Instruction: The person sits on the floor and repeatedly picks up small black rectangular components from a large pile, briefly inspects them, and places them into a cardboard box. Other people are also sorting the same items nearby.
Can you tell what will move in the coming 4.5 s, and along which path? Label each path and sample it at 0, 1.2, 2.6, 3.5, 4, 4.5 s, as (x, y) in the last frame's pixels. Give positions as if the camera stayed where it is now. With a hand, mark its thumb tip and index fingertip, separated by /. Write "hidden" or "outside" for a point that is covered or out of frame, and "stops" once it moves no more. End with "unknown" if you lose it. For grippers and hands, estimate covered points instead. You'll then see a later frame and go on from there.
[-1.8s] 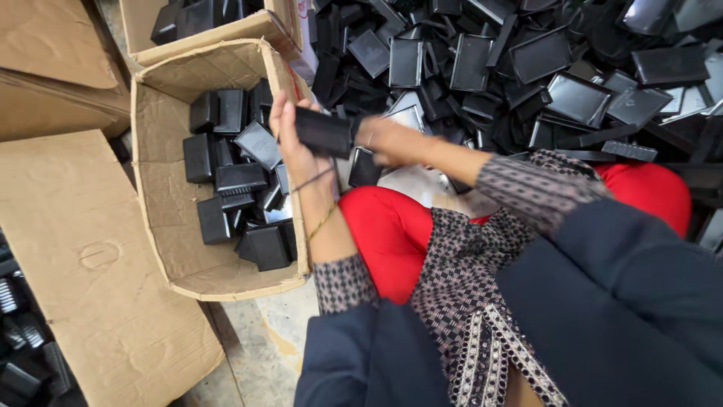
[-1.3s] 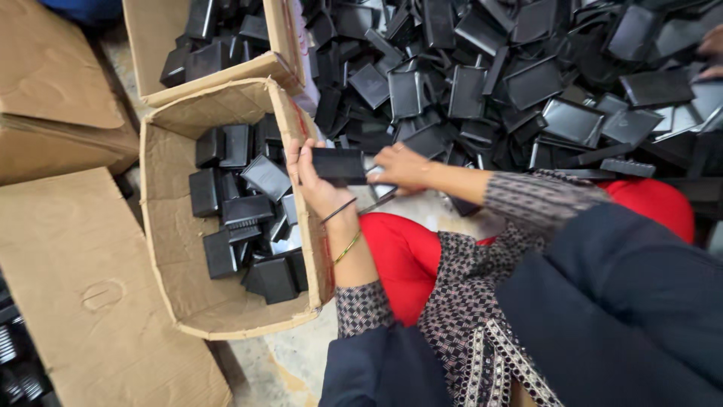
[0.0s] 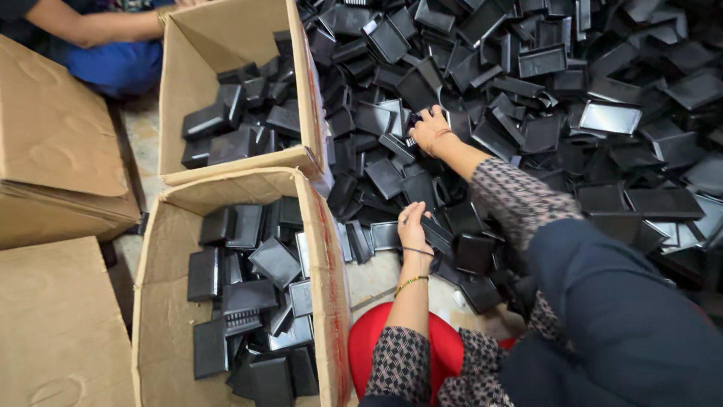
black plastic case: (438, 236) (451, 258) hidden (300, 246) hidden hidden
black plastic case half: (420, 127) (553, 222) hidden hidden hidden hidden
black ribbed plastic case: hidden hidden hidden hidden (521, 152) (586, 197)
left hand: (419, 201)/(416, 201) (416, 223)/(455, 219) (344, 269)/(310, 270) (391, 204)/(394, 203) (421, 193)/(420, 192) (510, 252)/(497, 240)
right hand: (416, 140)/(409, 129) (546, 255)/(553, 220) (451, 235)/(449, 218) (371, 142)/(366, 131) (545, 159)/(541, 144) (611, 210)/(615, 195)

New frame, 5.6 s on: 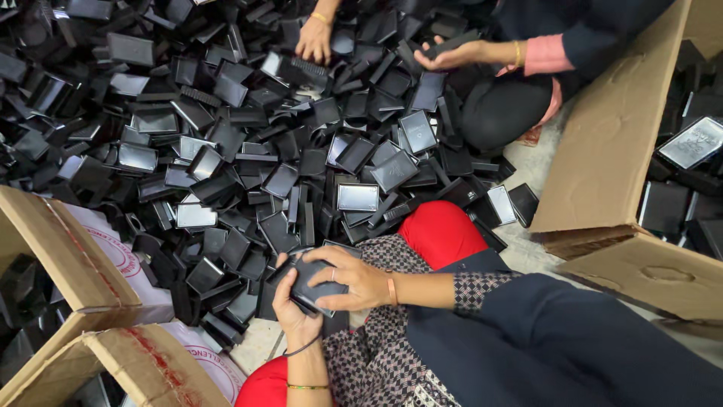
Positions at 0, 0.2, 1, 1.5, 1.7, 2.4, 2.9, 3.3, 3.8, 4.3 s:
black ribbed plastic case: (316, 283) (316, 274) (305, 283) (302, 293) (288, 290) (300, 296) outside outside stops
left hand: (291, 273)/(287, 255) (282, 272)/(279, 259) (253, 292)/(274, 270) (286, 288)/(264, 286) (268, 302)/(242, 297) (255, 330)/(250, 337) outside (271, 309)/(242, 307) (257, 268)/(265, 267) (282, 267)/(279, 260)
right hand: (322, 304)/(313, 279) (322, 311)/(310, 271) (314, 311)/(298, 281) (310, 323)/(288, 294) (301, 301)/(283, 288) (303, 325)/(287, 314) (312, 304)/(300, 286) (347, 211)/(348, 206) (387, 216)/(386, 205) (399, 216)/(392, 205)

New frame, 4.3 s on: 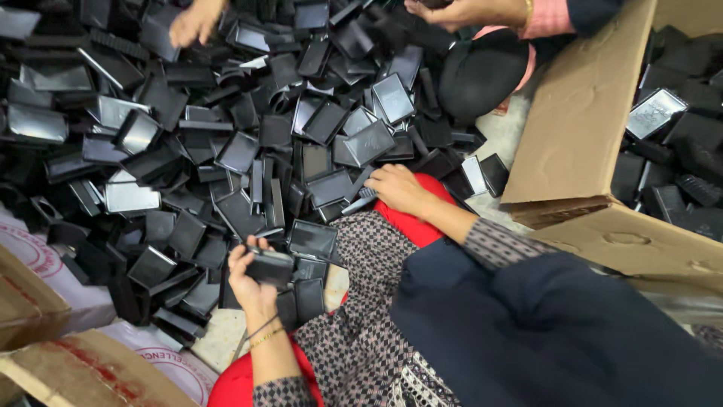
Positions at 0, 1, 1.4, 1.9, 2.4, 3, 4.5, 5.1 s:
black plastic case: (269, 267) (278, 266) (274, 272) (173, 337) outside stops
black ribbed plastic case: hidden hidden hidden hidden hidden hidden (159, 190) (200, 246)
left hand: (247, 252)/(243, 244) (215, 270)/(252, 240) (227, 273)/(254, 272) outside (208, 248)/(204, 252) (201, 243)/(213, 244) (211, 238)/(221, 237) (174, 249)/(202, 224)
right hand: (376, 191)/(368, 179) (308, 302)/(288, 265) (304, 294)/(305, 268) (323, 289)/(286, 278) (306, 273)/(289, 277) (248, 182)/(255, 168) (207, 170)/(193, 140) (222, 245)/(206, 219)

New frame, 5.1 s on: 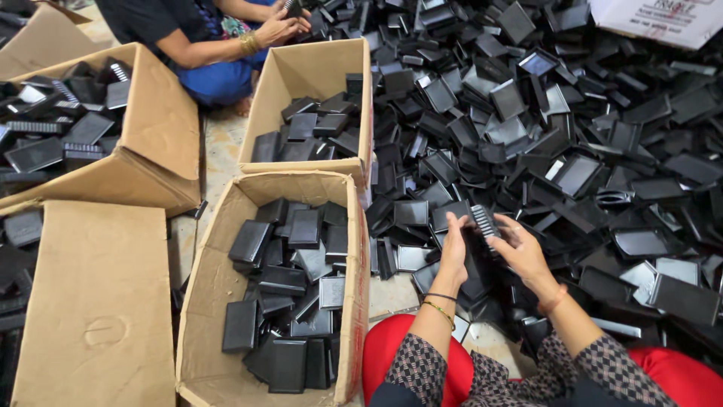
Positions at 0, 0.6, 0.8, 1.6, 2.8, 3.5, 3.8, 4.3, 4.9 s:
black ribbed plastic case: (483, 230) (464, 242) (448, 247) (265, 264) stops
black plastic case: hidden hidden hidden (467, 233) (476, 191) (305, 250) stops
black plastic case: hidden hidden hidden hidden hidden (440, 243) (453, 240) (465, 216) (451, 236)
left hand: (451, 215)/(474, 218) (430, 210)/(453, 221) (400, 217)/(430, 225) (436, 213)/(445, 218) (451, 210)/(451, 215) (401, 217)/(411, 214) (418, 208)/(432, 215) (456, 210)/(464, 210) (413, 213)/(447, 208)
right hand: (485, 243)/(489, 218) (468, 270)/(474, 244) (461, 269)/(468, 247) (456, 230)/(464, 215) (477, 195)/(477, 191) (416, 168)/(424, 156) (448, 203)/(455, 190) (466, 239)/(480, 207) (461, 268)/(467, 235)

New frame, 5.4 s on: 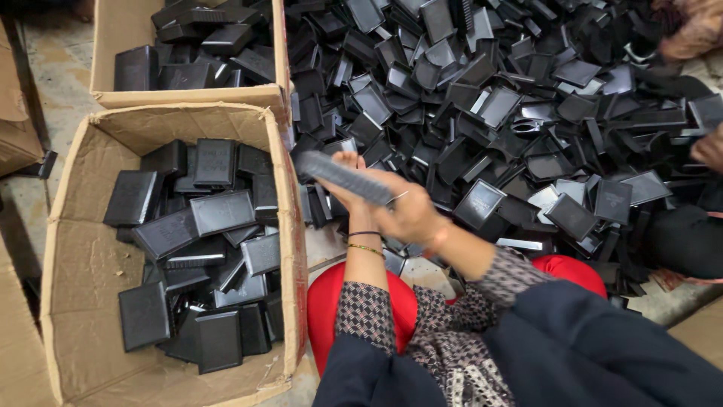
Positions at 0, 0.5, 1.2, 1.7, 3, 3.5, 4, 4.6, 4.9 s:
black plastic case: (345, 179) (227, 231) stops
black ribbed plastic case: hidden hidden (433, 140) (408, 163) (405, 170) (321, 183) (150, 169) stops
black ribbed plastic case: hidden hidden hidden hidden hidden hidden hidden (421, 124) (465, 140)
left hand: (312, 172)/(345, 158) (353, 154)/(374, 154) (417, 155)/(413, 154) (414, 154)/(381, 154) (368, 150)/(396, 153) (329, 173)/(357, 168) (349, 163)/(373, 160) (375, 157)/(385, 161) (392, 152)/(398, 155)
right hand: (364, 206)/(357, 178) (409, 105)/(400, 87) (452, 142)/(461, 135) (435, 167)/(434, 171) (415, 196)/(422, 173) (345, 204)/(339, 173) (407, 78)/(446, 45) (437, 125)/(434, 116) (480, 158)/(487, 146)

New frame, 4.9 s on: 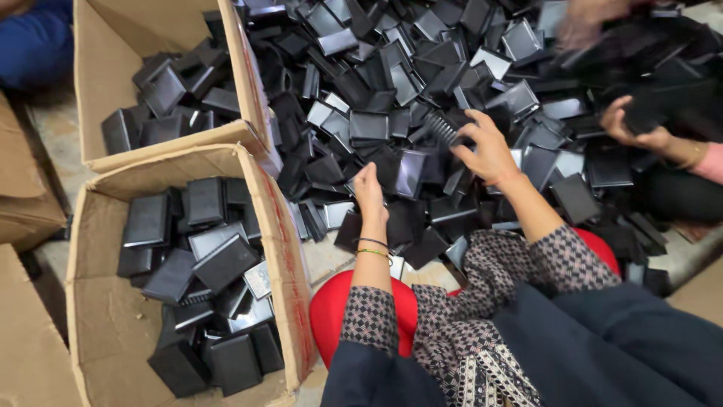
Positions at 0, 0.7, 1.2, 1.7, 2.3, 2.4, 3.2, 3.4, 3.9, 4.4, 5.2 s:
black ribbed plastic case: (445, 129) (387, 178) (400, 166) (394, 177) (393, 171) (394, 172) (381, 155) (249, 213) (161, 253) stops
black plastic case half: hidden hidden hidden hidden hidden hidden hidden hidden (363, 127) (361, 167) (383, 192)
left hand: (372, 157)/(380, 158) (370, 168)/(377, 149) (386, 163)/(386, 159) (340, 161)/(372, 150) (385, 160)/(378, 143) (387, 161)/(379, 142) (301, 178)/(325, 151) (307, 189)/(321, 167) (326, 170)/(337, 163) (356, 158)/(344, 158) (368, 170)/(359, 168)
right hand: (455, 148)/(458, 135) (427, 173)/(421, 169) (412, 191)/(418, 168) (402, 199)/(402, 177) (407, 184)/(403, 168) (408, 182)/(402, 171) (379, 181)/(379, 160) (281, 226)/(258, 189) (365, 147)/(363, 136) (363, 165)/(365, 168) (375, 126)/(385, 112)

